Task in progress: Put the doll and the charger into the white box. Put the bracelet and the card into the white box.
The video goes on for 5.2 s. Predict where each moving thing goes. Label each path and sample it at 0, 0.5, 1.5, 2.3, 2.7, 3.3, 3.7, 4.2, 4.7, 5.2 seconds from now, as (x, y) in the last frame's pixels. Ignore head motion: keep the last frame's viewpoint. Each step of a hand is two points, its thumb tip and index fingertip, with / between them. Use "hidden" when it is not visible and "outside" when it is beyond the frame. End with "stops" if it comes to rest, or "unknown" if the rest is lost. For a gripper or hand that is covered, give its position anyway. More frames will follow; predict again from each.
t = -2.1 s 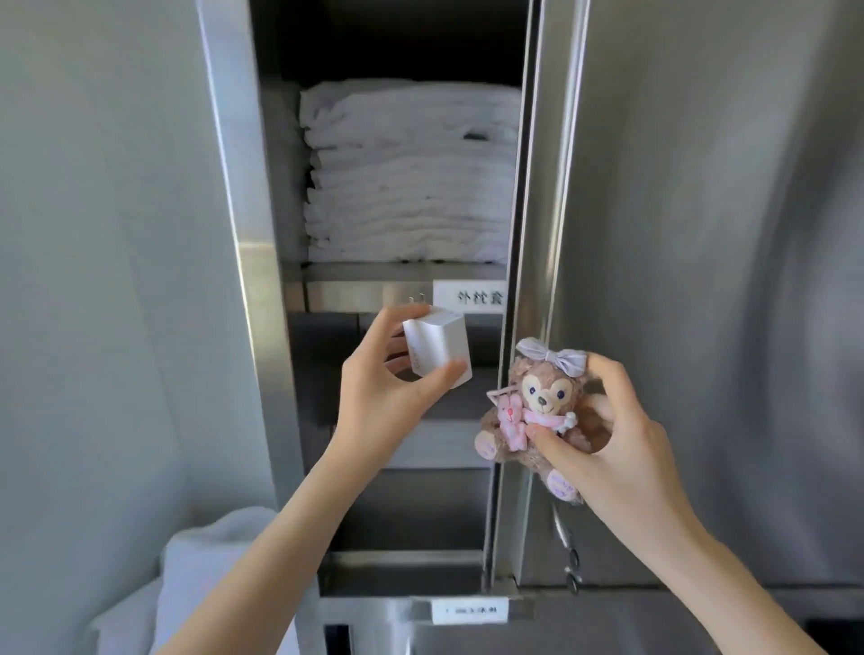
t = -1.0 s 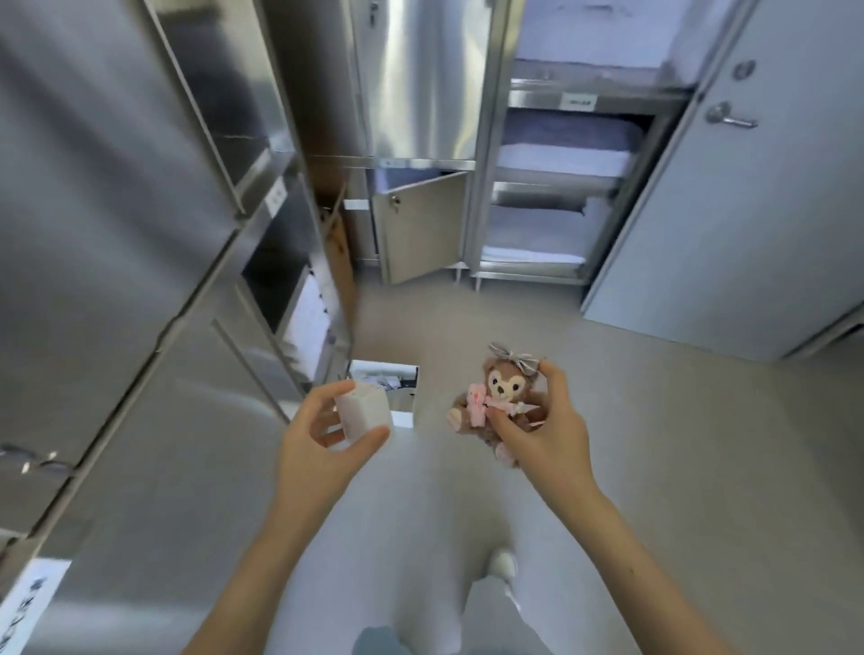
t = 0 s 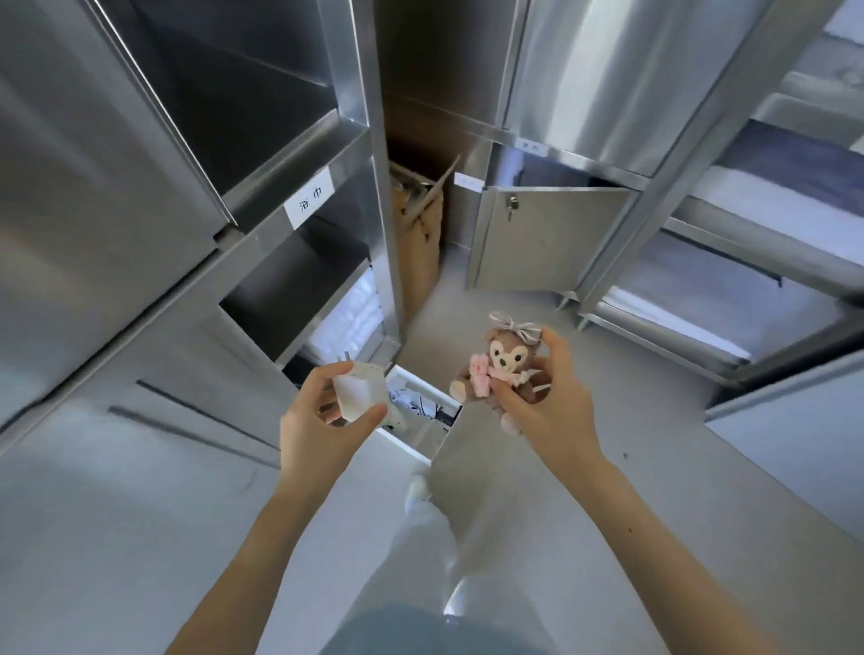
small plush bear doll with a bow: (502, 371) (439, 355) (436, 405) (439, 395) (440, 396) (415, 416) (411, 421) (414, 414) (414, 414) hidden
white cube charger: (362, 392) (393, 376) (417, 422) (423, 430) (428, 436) (428, 436) (428, 436) (428, 436) (428, 436) hidden
left hand: (386, 410)/(356, 371) (405, 382)/(391, 365) (421, 429)/(415, 414) (424, 439)/(423, 422) (416, 424)/(413, 412) (404, 435)/(384, 423) (404, 434)/(384, 422) (391, 417)/(380, 406) (431, 326)/(415, 311) (742, 257)/(700, 219)
right hand: (492, 382)/(521, 339) (435, 362)/(441, 338) (437, 409)/(435, 391) (440, 400)/(442, 382) (441, 400)/(443, 383) (416, 420)/(413, 404) (413, 424)/(407, 407) (420, 397)/(420, 391) (484, 306)/(486, 297) (801, 263)/(792, 247)

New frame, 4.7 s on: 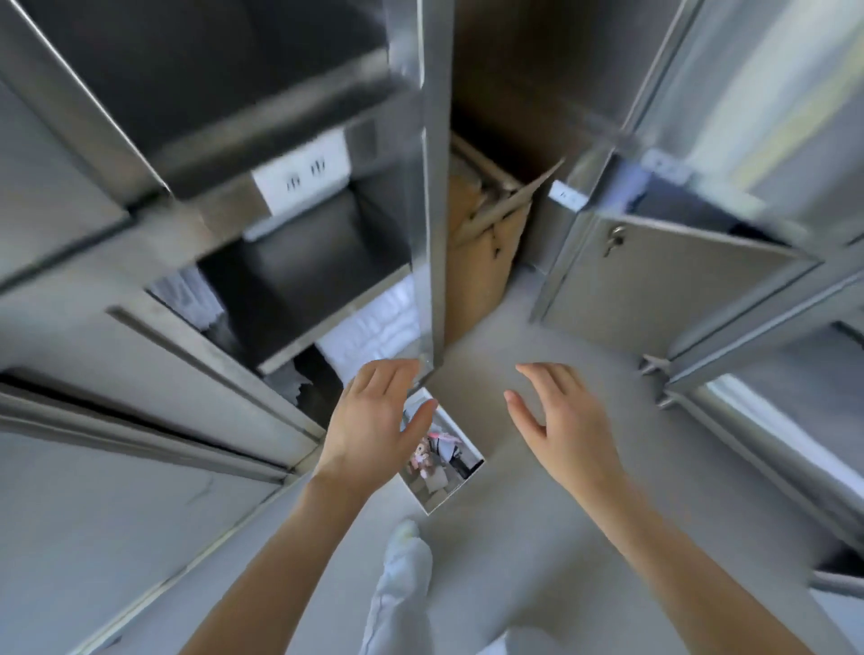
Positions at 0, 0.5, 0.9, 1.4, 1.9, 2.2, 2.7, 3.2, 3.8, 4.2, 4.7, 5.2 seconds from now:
left hand: (426, 400)/(415, 368) outside unknown
right hand: (516, 388)/(525, 372) outside unknown

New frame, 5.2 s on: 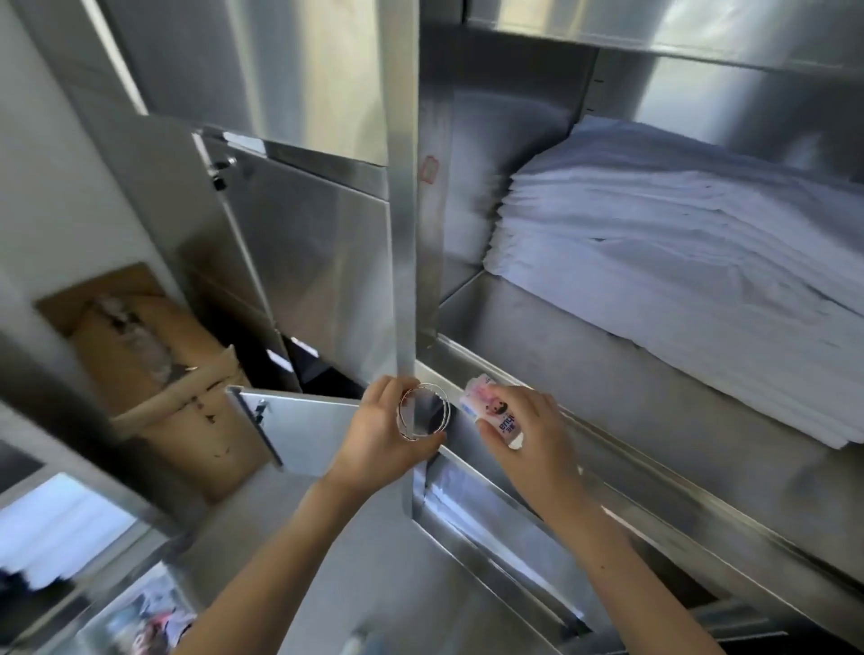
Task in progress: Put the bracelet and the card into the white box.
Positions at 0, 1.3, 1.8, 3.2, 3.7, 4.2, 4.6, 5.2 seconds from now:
silver bracelet: (423, 413) outside outside outside outside outside outside outside
pink printed card pack: (493, 411) outside outside outside outside outside outside outside
left hand: (440, 435)/(421, 389) outside outside outside outside outside outside outside
right hand: (482, 425)/(490, 395) outside outside outside outside/(110, 650) outside/(163, 642) outside/(162, 646) outside

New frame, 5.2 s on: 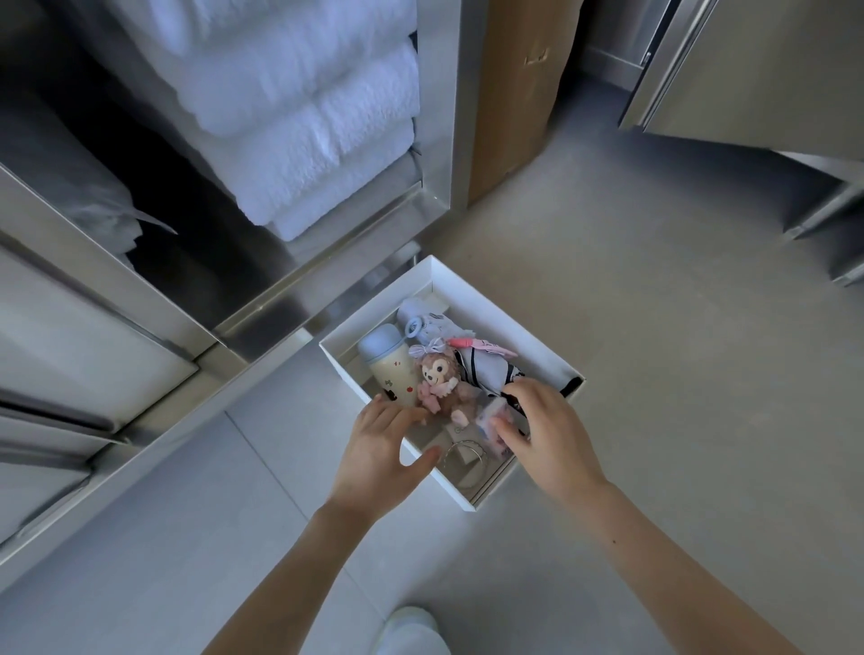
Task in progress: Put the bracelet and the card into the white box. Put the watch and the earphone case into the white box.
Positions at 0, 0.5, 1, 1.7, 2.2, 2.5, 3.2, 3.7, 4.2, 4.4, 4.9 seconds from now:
left hand: (440, 444)/(428, 421) (631, 228)/(551, 168) unknown
right hand: (498, 418)/(507, 406) (823, 204)/(793, 190) unknown

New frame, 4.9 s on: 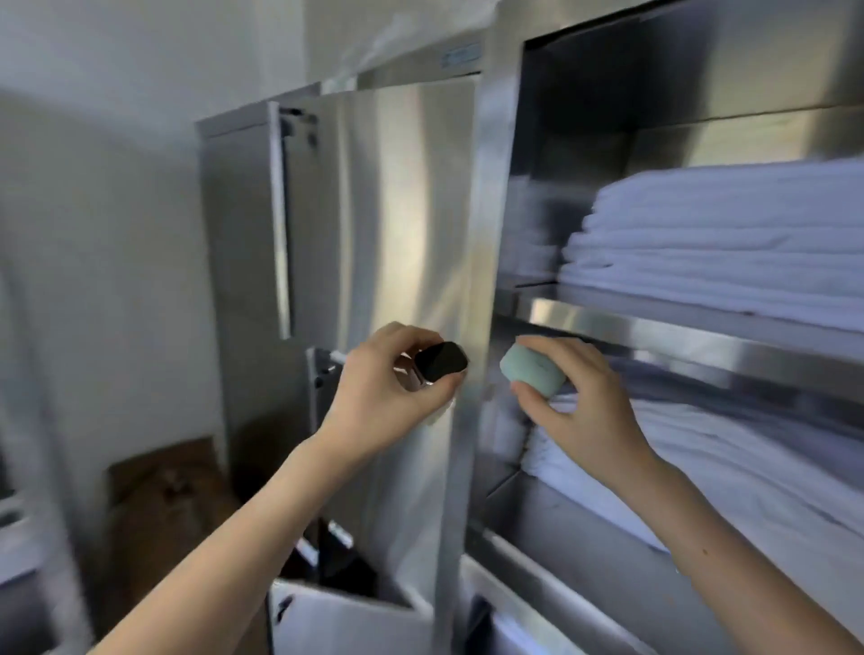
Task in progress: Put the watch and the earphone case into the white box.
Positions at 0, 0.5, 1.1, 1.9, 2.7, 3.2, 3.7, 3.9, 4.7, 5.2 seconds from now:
smartwatch with a pale strap: (440, 361) outside outside outside outside outside outside stops
mint green earphone case: (532, 369) outside outside outside outside outside outside stops
left hand: (454, 380)/(444, 349) outside outside outside outside outside outside outside outside outside
right hand: (519, 384)/(521, 348) outside outside outside outside outside outside outside outside outside

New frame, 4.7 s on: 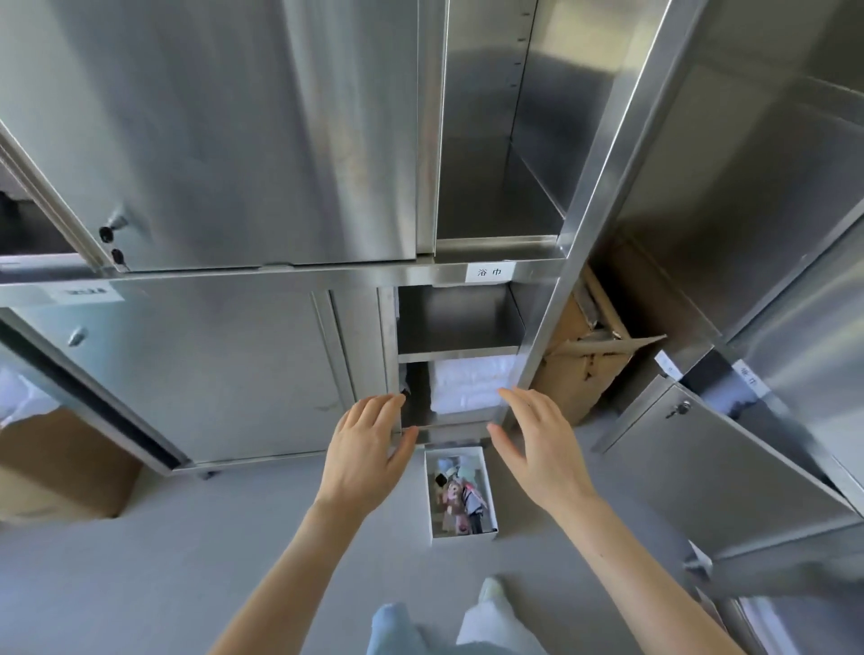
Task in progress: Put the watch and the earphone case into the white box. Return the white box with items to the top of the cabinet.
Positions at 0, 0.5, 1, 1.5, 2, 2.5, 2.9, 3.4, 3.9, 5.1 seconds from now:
white open box: (459, 494) (459, 494) (459, 494) (459, 494) (459, 494) (460, 497) (461, 498) (460, 501) (465, 496) outside
left hand: (413, 424)/(401, 399) (423, 463)/(414, 441) (452, 521)/(445, 499) (441, 513)/(435, 491) (450, 533)/(436, 505) (443, 525)/(432, 496) (440, 524)/(437, 494) (436, 530)/(434, 497) (432, 538)/(429, 488) outside
right hand: (494, 422)/(500, 394) (526, 460)/(528, 428) (558, 506)/(557, 476) (500, 513)/(501, 492) (482, 532)/(484, 508) (483, 521)/(490, 496) (486, 522)/(480, 491) (488, 527)/(481, 492) (509, 532)/(499, 479) (85, 341)/outside

